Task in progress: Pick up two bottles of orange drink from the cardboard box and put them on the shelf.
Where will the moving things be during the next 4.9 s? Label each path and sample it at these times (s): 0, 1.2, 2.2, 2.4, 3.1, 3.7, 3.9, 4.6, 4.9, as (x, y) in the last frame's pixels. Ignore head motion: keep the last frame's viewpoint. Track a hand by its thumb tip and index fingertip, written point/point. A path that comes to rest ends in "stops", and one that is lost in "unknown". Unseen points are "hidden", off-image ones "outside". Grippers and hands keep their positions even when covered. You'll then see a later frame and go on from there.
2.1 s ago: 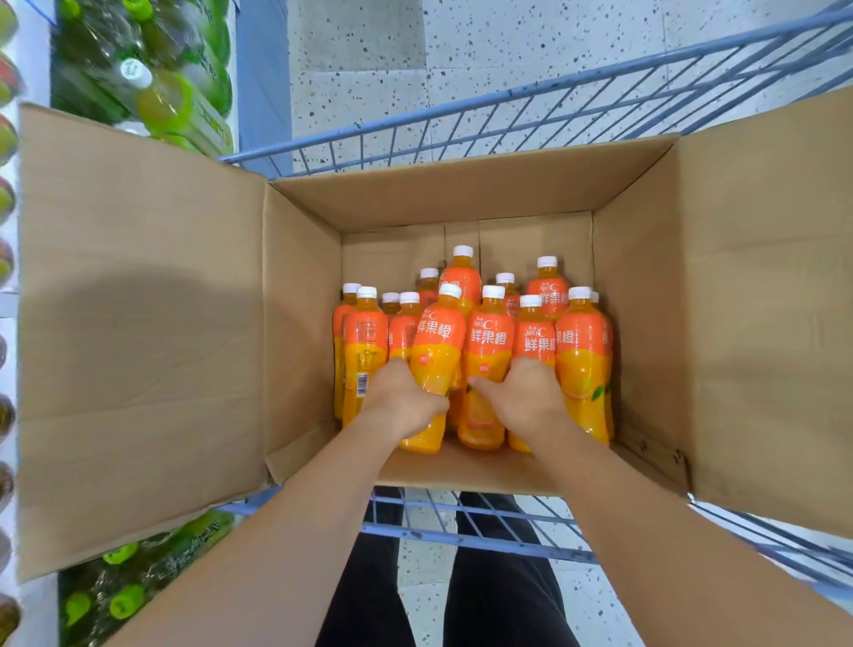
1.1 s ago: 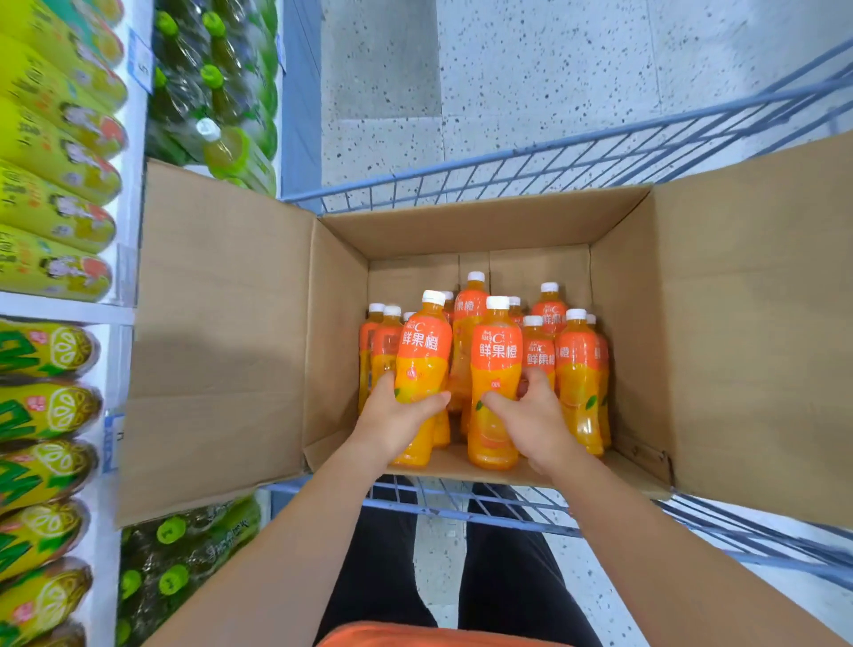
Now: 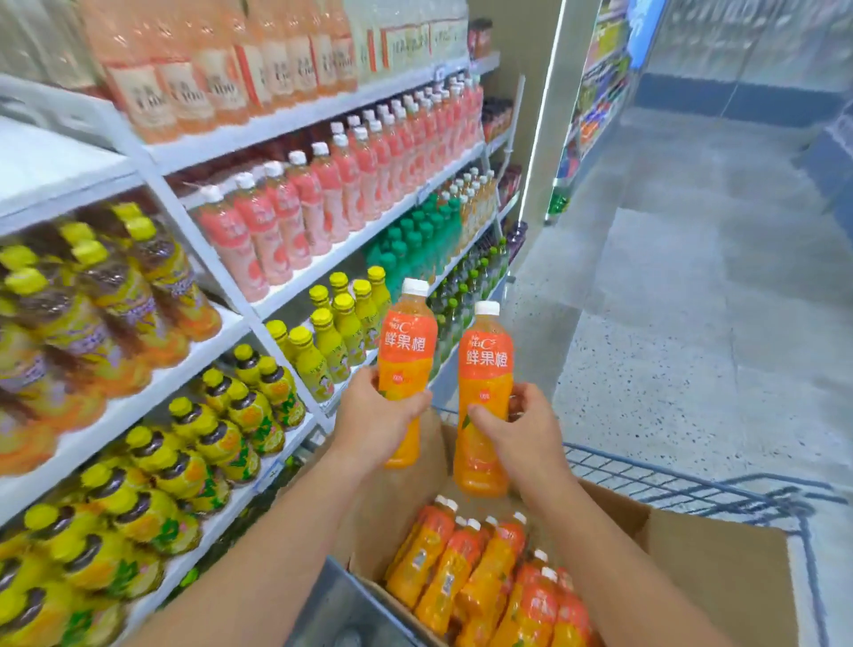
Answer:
orange drink bottle: (404, 374) outside outside outside outside outside outside stops
orange drink bottle: (484, 398) outside outside outside outside outside stops
left hand: (423, 387)/(399, 377) outside outside outside outside outside outside stops
right hand: (465, 401)/(489, 386) outside outside outside outside outside outside outside outside

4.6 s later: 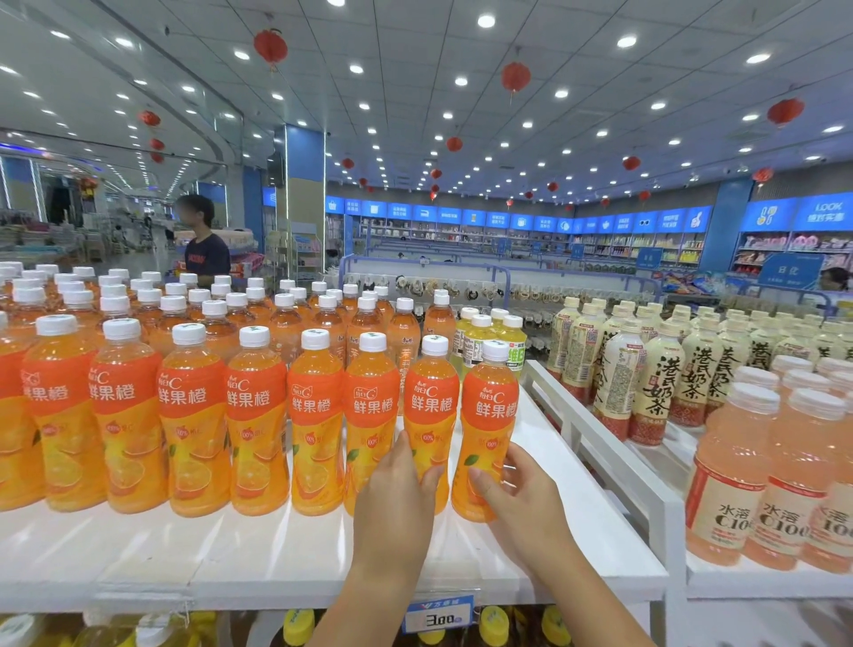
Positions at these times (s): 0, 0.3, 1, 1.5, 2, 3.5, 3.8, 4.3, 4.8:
left hand: (447, 457)/(411, 408) (448, 458)/(411, 410) (438, 463)/(431, 444) (441, 486)/(442, 469) (406, 554)/(402, 505) unknown
right hand: (473, 466)/(475, 447) (471, 462)/(474, 441) (475, 463)/(476, 445) (489, 475)/(484, 467) (498, 573)/(515, 532) unknown

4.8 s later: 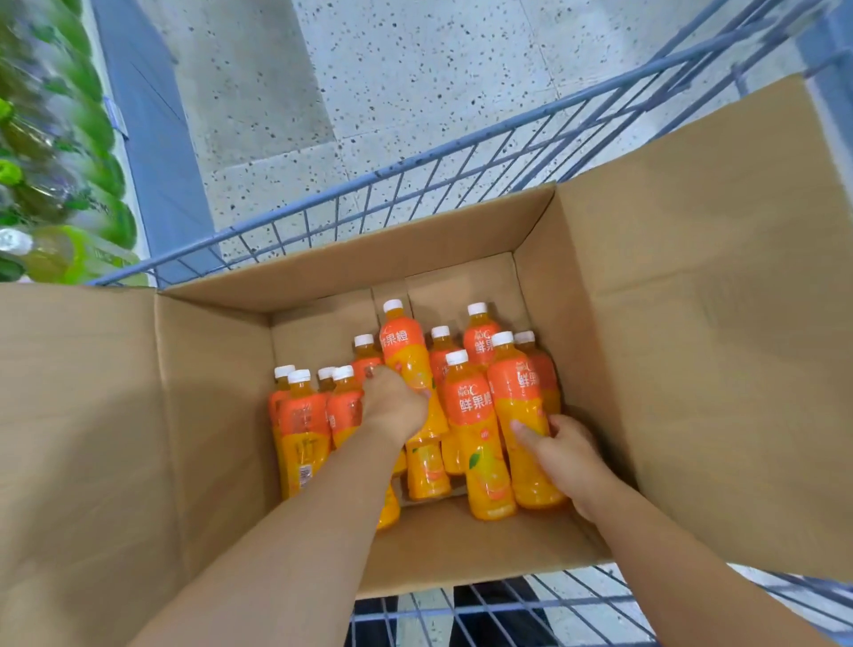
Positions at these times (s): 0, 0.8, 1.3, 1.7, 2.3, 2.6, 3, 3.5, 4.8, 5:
orange drink bottle: (409, 371) (424, 398) (355, 483) (99, 597) hidden hidden hidden hidden hidden hidden
orange drink bottle: (522, 419) (517, 420) (538, 453) (429, 547) hidden hidden hidden hidden hidden hidden
left hand: (429, 389)/(389, 379) (450, 429)/(425, 408) (441, 547)/(375, 474) (266, 644)/(109, 567) unknown
right hand: (508, 420)/(530, 417) (495, 426)/(525, 408) (500, 480)/(517, 428) (415, 612)/(411, 500) unknown

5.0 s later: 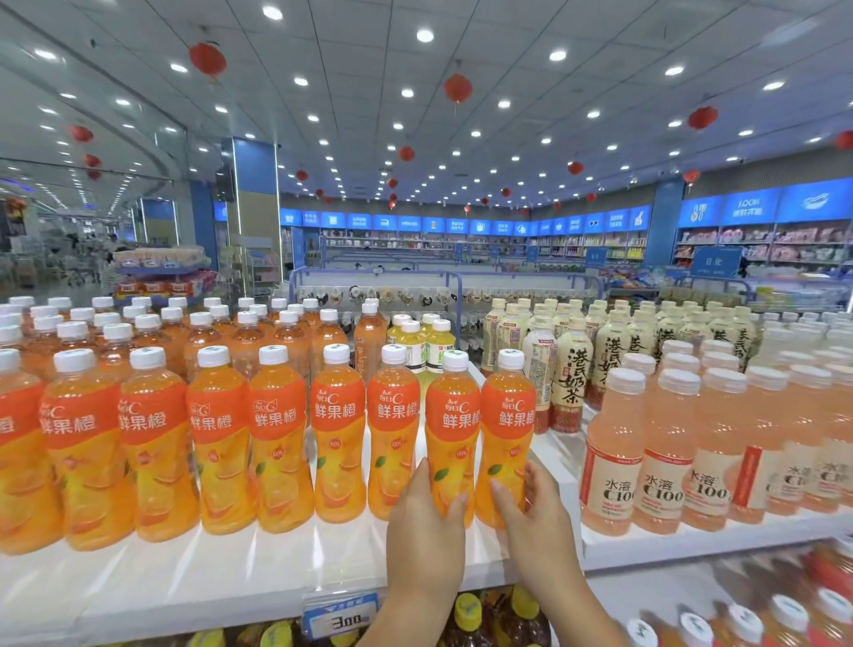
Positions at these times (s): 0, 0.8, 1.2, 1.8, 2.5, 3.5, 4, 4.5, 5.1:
left hand: (466, 486)/(453, 449) (461, 468)/(450, 441) (463, 470)/(452, 443) (462, 472)/(465, 456) (459, 545)/(452, 513) outside unknown
right hand: (492, 479)/(503, 451) (491, 460)/(496, 436) (492, 462)/(498, 435) (489, 458)/(498, 445) (515, 543)/(525, 514) unknown

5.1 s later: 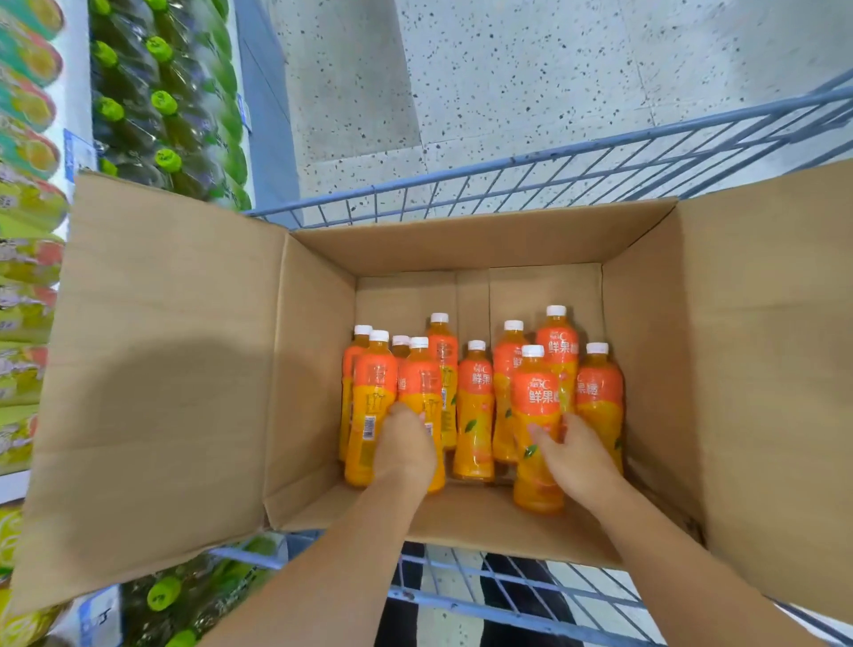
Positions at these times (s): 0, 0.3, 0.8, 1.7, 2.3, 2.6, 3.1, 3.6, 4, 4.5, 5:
orange drink bottle: (421, 411) (440, 418) (446, 417) (189, 214) hidden hidden hidden hidden hidden hidden hidden
orange drink bottle: (536, 427) (534, 429) (534, 427) (606, 151) hidden hidden hidden hidden hidden hidden hidden
left hand: (421, 415)/(408, 418) (462, 413)/(424, 414) (477, 422)/(438, 408) (212, 195)/(56, 152) unknown
right hand: (527, 424)/(544, 415) (511, 425)/(539, 415) (516, 425)/(533, 409) (492, 110)/(606, 39) unknown

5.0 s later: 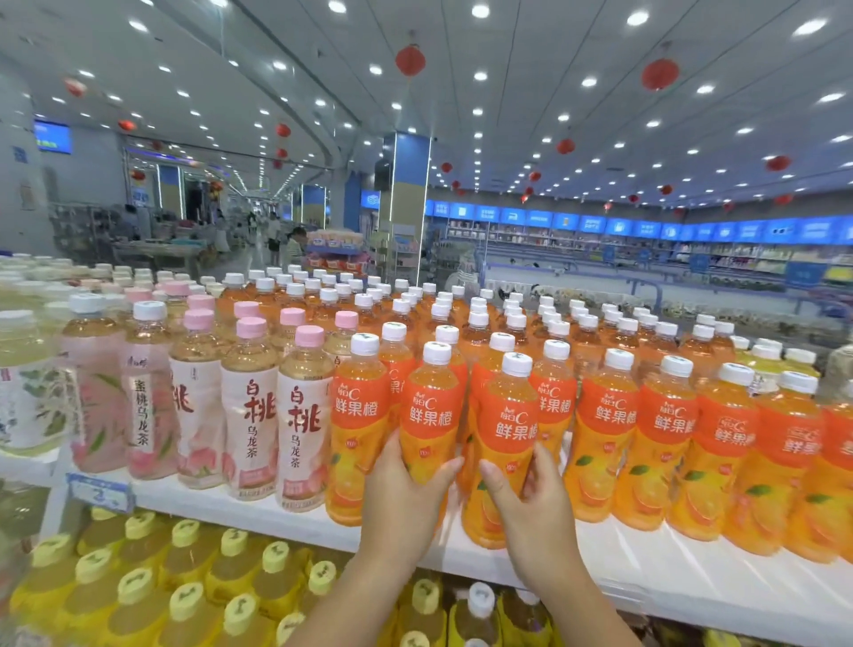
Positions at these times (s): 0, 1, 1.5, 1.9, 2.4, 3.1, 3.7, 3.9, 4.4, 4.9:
orange drink bottle: (357, 428) (357, 428) (357, 428) (357, 428) (357, 427) (380, 428) (379, 424) stops
left hand: (460, 457)/(432, 428) (451, 488)/(415, 438) (448, 485)/(414, 436) (442, 489)/(412, 436) (354, 485)/(336, 443) (385, 483)/(369, 450) (382, 476)/(368, 443) (381, 476)/(363, 442) (375, 502)/(352, 456) outside
right hand: (485, 461)/(501, 433) (475, 505)/(489, 471) (472, 502)/(486, 470) (471, 502)/(489, 468) (466, 501)/(511, 455) (472, 499)/(512, 460) (475, 499)/(506, 461) (475, 500)/(507, 463) (491, 518)/(528, 482) outside

